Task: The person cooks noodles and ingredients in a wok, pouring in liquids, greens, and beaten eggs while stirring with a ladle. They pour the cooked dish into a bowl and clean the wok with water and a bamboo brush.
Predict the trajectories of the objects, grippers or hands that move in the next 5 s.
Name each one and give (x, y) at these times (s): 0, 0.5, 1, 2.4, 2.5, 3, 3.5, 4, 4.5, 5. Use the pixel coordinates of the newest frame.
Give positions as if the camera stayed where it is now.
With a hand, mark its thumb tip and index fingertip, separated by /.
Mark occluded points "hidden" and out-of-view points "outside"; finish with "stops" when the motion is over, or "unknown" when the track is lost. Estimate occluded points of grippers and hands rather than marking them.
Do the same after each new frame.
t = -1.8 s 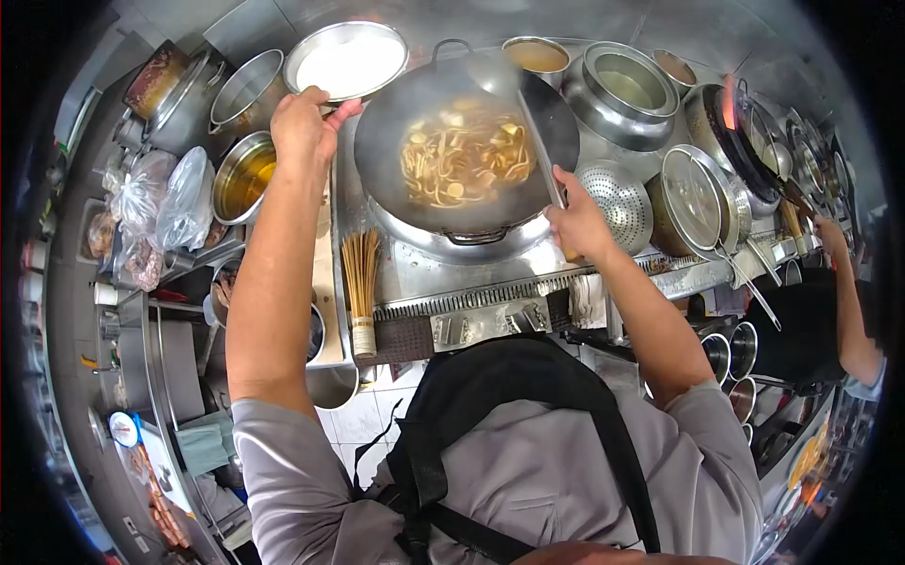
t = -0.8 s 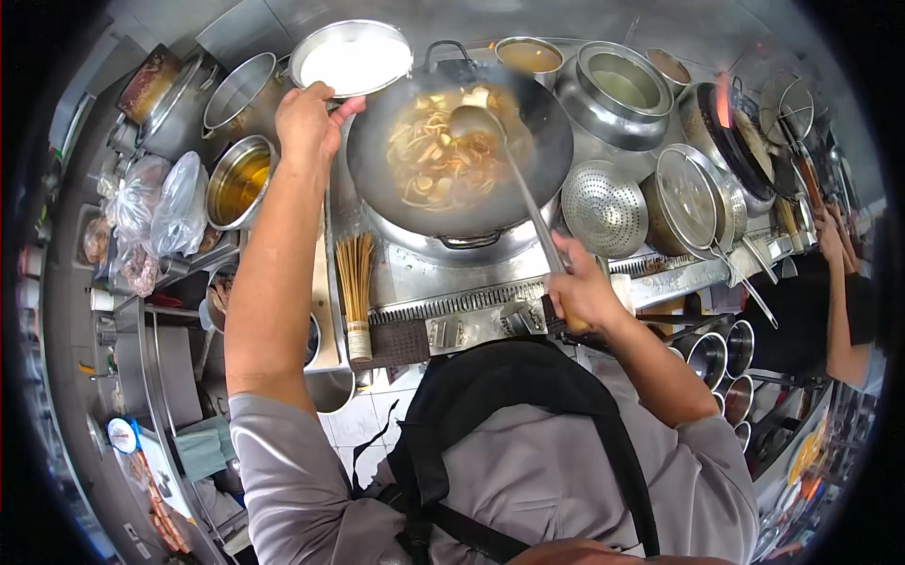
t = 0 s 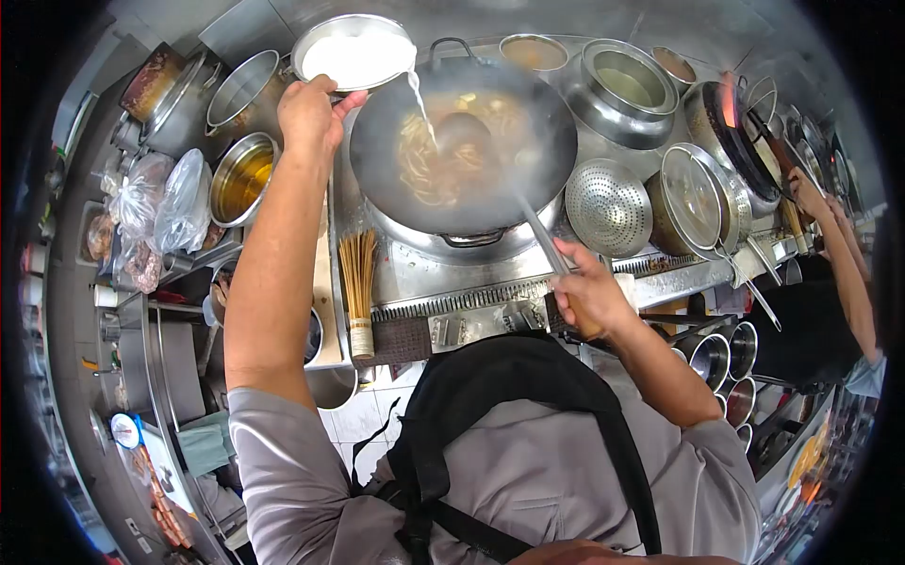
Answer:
steel bowl of white slurry: (352, 54) (352, 49) (344, 56) (298, 250) stops
long steel ladle with wooden handle: (526, 212) (517, 196) (524, 187) (514, 210) (502, 225) (520, 197) (536, 169) (534, 194) (582, 202) (520, 182)
left hand: (333, 79)/(325, 76) (333, 74)/(323, 70) (328, 85)/(320, 81) (279, 282)/(275, 281) (274, 286)/(265, 283) (458, 283)/(453, 270) (490, 241)/(483, 245) (490, 241)/(486, 243) (498, 243)/(486, 248) (487, 245)/(475, 249)
right hand: (551, 276)/(549, 238) (551, 257)/(546, 229) (545, 251)/(545, 218) (517, 280)/(530, 243) (521, 293)/(529, 260) (556, 264)/(553, 229) (569, 220)/(560, 191) (561, 256)/(556, 219) (599, 282)/(605, 241) (524, 239)/(533, 206)

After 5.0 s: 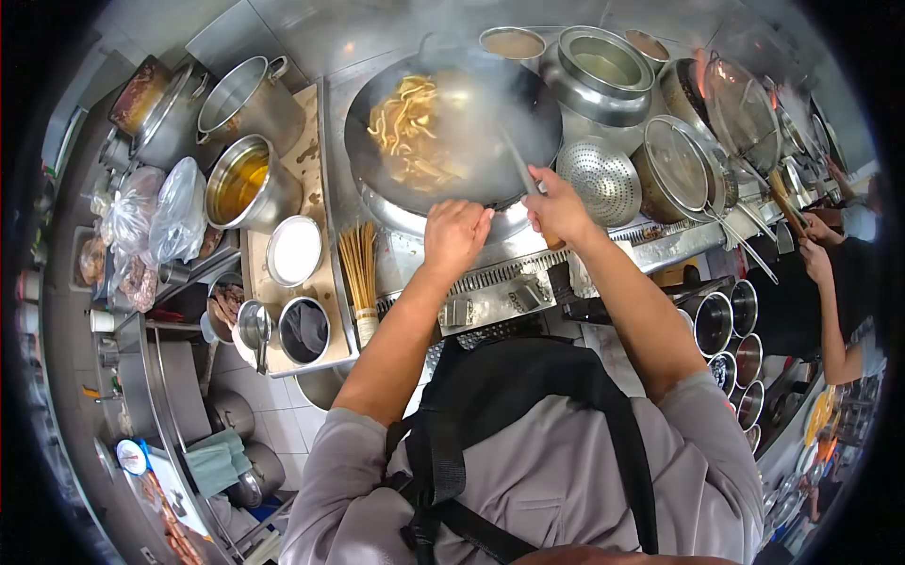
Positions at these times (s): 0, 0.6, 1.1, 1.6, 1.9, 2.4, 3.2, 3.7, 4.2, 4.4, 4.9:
long steel ladle with wooden handle: (515, 155) (565, 165) (686, 317) (681, 560) outside outside outside outside outside outside outside
left hand: (491, 215)/(479, 220) (490, 214)/(478, 221) (568, 351)/(578, 335) (574, 330)/(588, 297) (576, 347)/(596, 332) (593, 316)/(594, 301) (581, 417)/(580, 405) (581, 419)/(580, 408) (559, 421)/(560, 411) (555, 418)/(558, 408) (512, 399)/(516, 387)
right hand: (524, 207)/(528, 178) (588, 241)/(588, 208) (657, 433)/(657, 385) outside/(645, 563) outside outside outside outside outside outside outside

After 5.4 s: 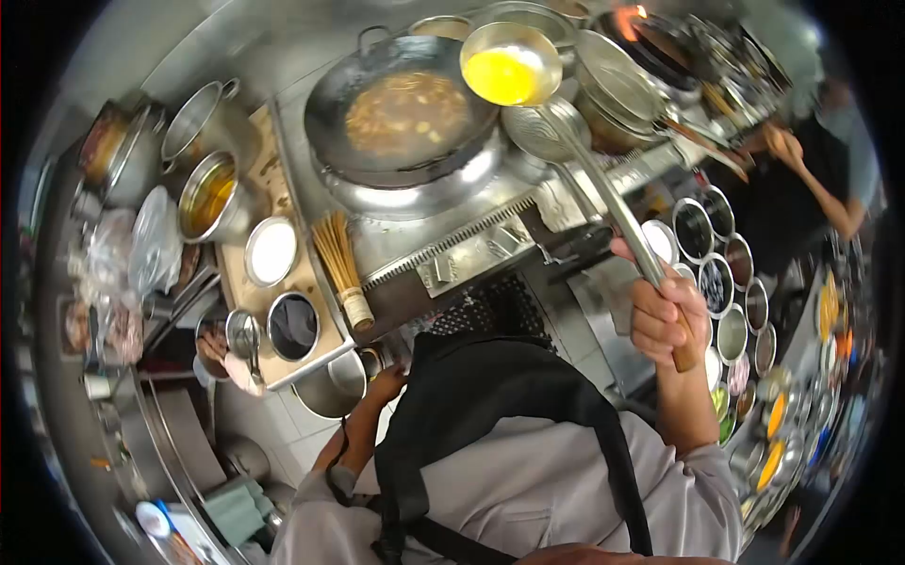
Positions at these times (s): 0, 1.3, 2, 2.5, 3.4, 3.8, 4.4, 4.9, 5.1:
long steel ladle with wooden handle: (587, 167) (505, 74) (466, 37) (489, 13) (455, 95) (603, 151) (580, 204) stops
left hand: (409, 380)/(404, 373) (424, 395)/(426, 390) (427, 407)/(425, 402) (410, 329)/(406, 319) (415, 287)/(411, 262) (390, 345)/(387, 326) (661, 374)/(669, 365) (723, 432)/(723, 423) (725, 424)/(724, 419)
right hand: (670, 284)/(622, 247) (572, 103)/(535, 99) (497, 61)/(472, 56) (531, 26)/(497, 26) (486, 164)/(482, 140) (612, 233)/(622, 197) (632, 414)/(639, 399) (680, 513)/(683, 507) (676, 520)/(679, 515)

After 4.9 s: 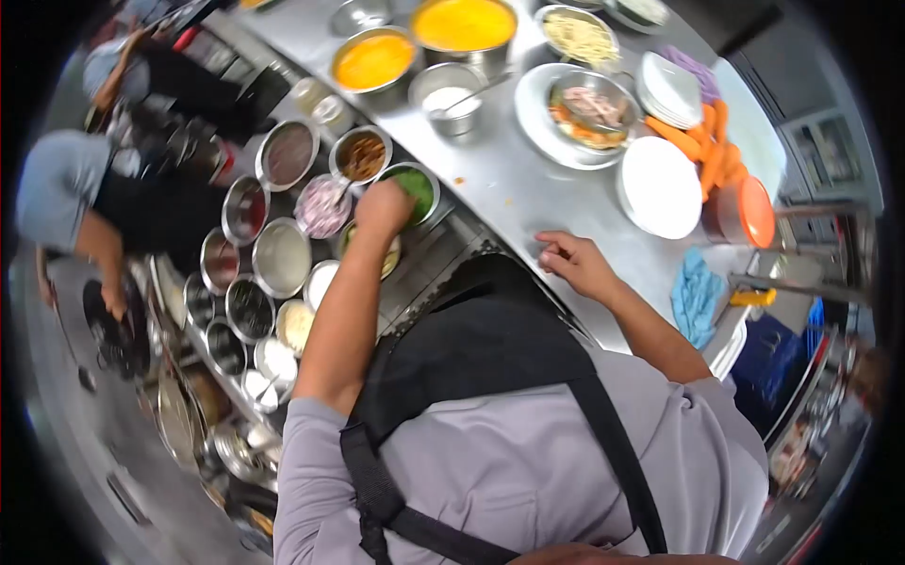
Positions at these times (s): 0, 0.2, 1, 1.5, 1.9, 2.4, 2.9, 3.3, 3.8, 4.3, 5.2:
long steel ladle with wooden handle: (271, 441) (271, 441) (271, 441) (271, 441) (271, 441) (271, 441) (261, 452) (235, 506) (279, 509) (279, 508) (268, 505)
black wok: (254, 516) (254, 516) (254, 516) (254, 516) (254, 516) (254, 516) (254, 516) (254, 516) (281, 529) stops
dark folded cloth: outside outside outside outside outside outside outside (323, 542) (317, 538) (312, 536) (307, 532)
handful of chopped greens: (410, 195) (405, 194) (390, 195) (235, 502) (294, 536) stops
left hand: (405, 196)/(396, 196) (395, 193)/(391, 192) (378, 194)/(373, 192) (237, 528)/(233, 529) outside outside outside (324, 562)/(313, 548) (305, 545)/(305, 541) stops
right hand: (545, 258)/(538, 242) (563, 252)/(556, 236) (531, 236)/(524, 217) (370, 372)/(361, 365) (330, 398)/(320, 396) (328, 399)/(325, 404) (289, 436)/(289, 435) (278, 509)/(270, 502) (309, 490)/(303, 484) (318, 499)/(315, 495) (309, 491)/(305, 488)

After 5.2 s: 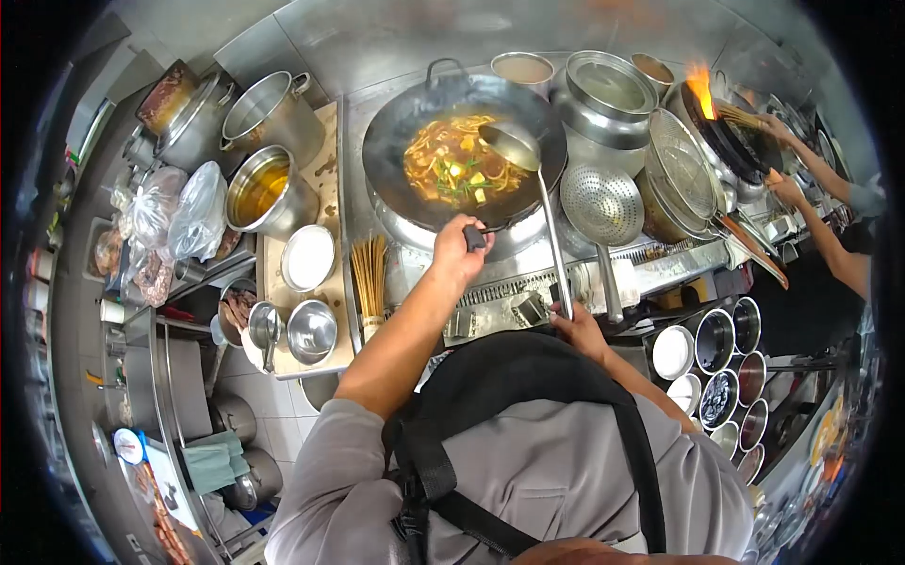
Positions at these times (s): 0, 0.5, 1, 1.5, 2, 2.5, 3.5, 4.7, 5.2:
long steel ladle with wooden handle: (547, 212) (546, 218) (545, 222) (546, 210) (560, 157) (532, 160) (556, 133) (524, 152) (534, 211)
right hand: (550, 319)/(553, 312) (548, 317)/(550, 311) (549, 324)/(551, 317) (557, 303)/(560, 295) (570, 215)/(577, 189) (548, 211)/(548, 192) (578, 183)/(577, 160) (537, 189)/(540, 171) (602, 270)/(586, 237)

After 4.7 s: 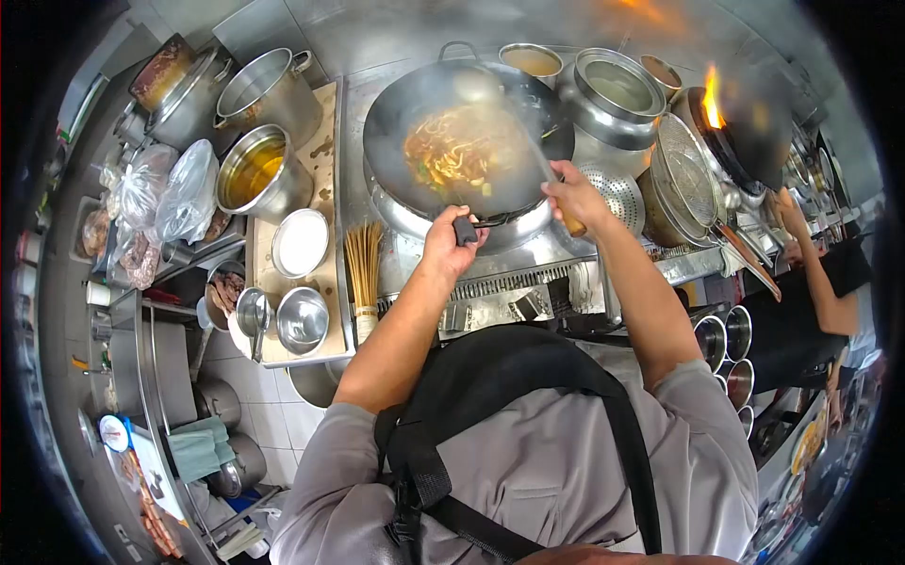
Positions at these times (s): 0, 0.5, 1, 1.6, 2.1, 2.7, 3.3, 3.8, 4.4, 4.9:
long steel ladle with wooden handle: (532, 145) (541, 207) (523, 165) (544, 197) (497, 153) (530, 195) (516, 205) (516, 205) (524, 209) (525, 170)
black wok: (465, 141) (468, 138) (469, 138) (462, 138) (459, 139) (458, 140) (485, 137) (496, 141) (473, 137) (469, 135)
right hand: (546, 186)/(548, 167) (608, 273)/(593, 238) (561, 226)/(557, 192) (559, 250)/(561, 228) (515, 198)/(519, 183) (565, 269)/(566, 239) (570, 333)/(575, 322) (576, 353)/(583, 334) (559, 341)/(560, 341) (556, 230)/(572, 200)

